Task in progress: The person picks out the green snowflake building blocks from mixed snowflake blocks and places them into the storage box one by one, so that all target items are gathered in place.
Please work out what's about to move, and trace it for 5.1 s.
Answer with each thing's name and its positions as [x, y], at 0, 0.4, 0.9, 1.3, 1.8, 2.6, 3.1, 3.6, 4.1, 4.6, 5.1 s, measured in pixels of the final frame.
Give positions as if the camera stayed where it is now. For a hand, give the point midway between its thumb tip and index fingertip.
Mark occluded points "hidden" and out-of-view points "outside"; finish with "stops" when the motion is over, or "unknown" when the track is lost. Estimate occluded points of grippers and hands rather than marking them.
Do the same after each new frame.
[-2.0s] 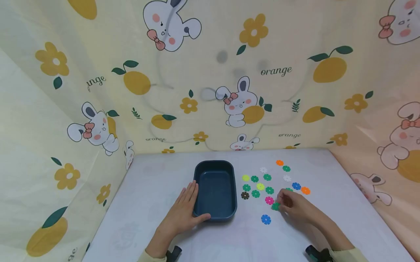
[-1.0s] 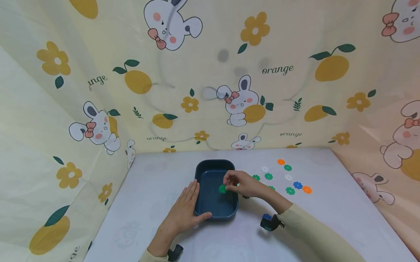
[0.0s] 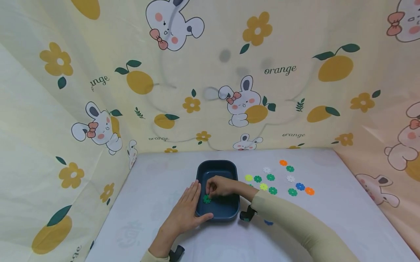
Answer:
green snowflake block: [259, 194] [259, 194] [259, 194] [259, 194] [259, 194] [253, 187] [236, 181] [215, 185] [208, 189] [206, 192] [206, 193]
right hand: [212, 195] [212, 193] [230, 180] [255, 181] [264, 193] [259, 185] [241, 179] [221, 182] [214, 186] stops

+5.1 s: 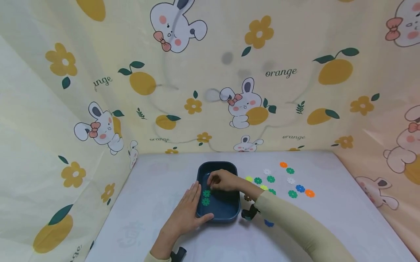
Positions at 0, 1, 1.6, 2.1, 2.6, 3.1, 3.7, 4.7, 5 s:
green snowflake block: hidden [249, 189] [249, 189] [246, 181] [229, 176] [213, 181] [209, 184] stops
right hand: [214, 186] [254, 186] [254, 188] [251, 179] [234, 174] [219, 178] [215, 181] [219, 177] [236, 170]

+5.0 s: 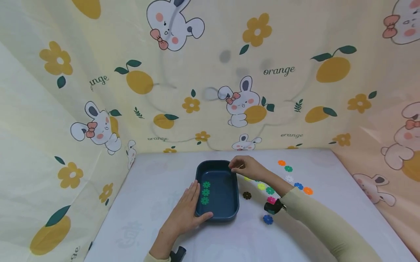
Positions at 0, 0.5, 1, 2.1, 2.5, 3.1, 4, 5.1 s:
green snowflake block: [257, 178] [257, 178] [257, 178] [212, 168] [207, 173] [206, 177] stops
right hand: [234, 169] [256, 174] [261, 177] [218, 165] [213, 171] [213, 175] [214, 174] [268, 182]

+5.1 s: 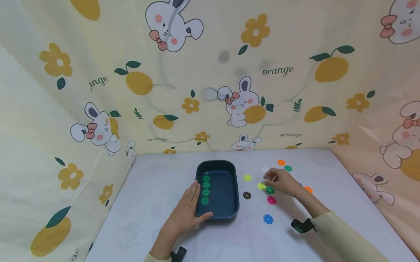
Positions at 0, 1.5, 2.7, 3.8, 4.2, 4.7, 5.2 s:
green snowflake block: [270, 190] [230, 182] [214, 199] stops
green snowflake block: hidden [269, 177] [269, 177] [269, 177] [269, 177] [269, 177] [261, 173]
right hand: [267, 182] [235, 180] [217, 195] [251, 174] [268, 173] [272, 178] [265, 171]

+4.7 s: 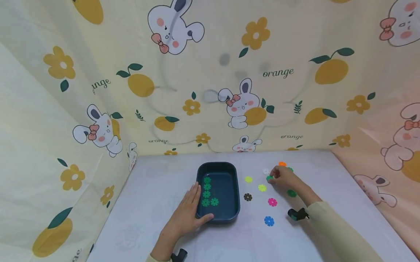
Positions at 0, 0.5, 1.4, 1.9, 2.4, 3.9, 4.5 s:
green snowflake block: [270, 178] [262, 174] [221, 184] [214, 191] stops
right hand: [273, 179] [266, 172] [225, 181] [218, 187] [218, 190] [276, 181] [295, 193]

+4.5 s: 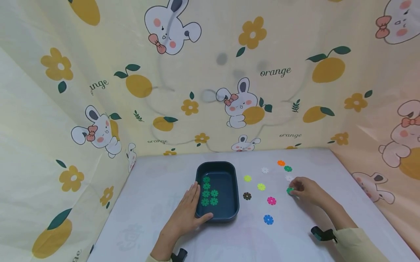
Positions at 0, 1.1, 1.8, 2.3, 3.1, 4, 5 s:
green snowflake block: [290, 191] [259, 180] [226, 176] [217, 178] [214, 185] stops
right hand: [294, 191] [264, 178] [230, 174] [221, 175] [218, 182] [234, 168] [293, 166]

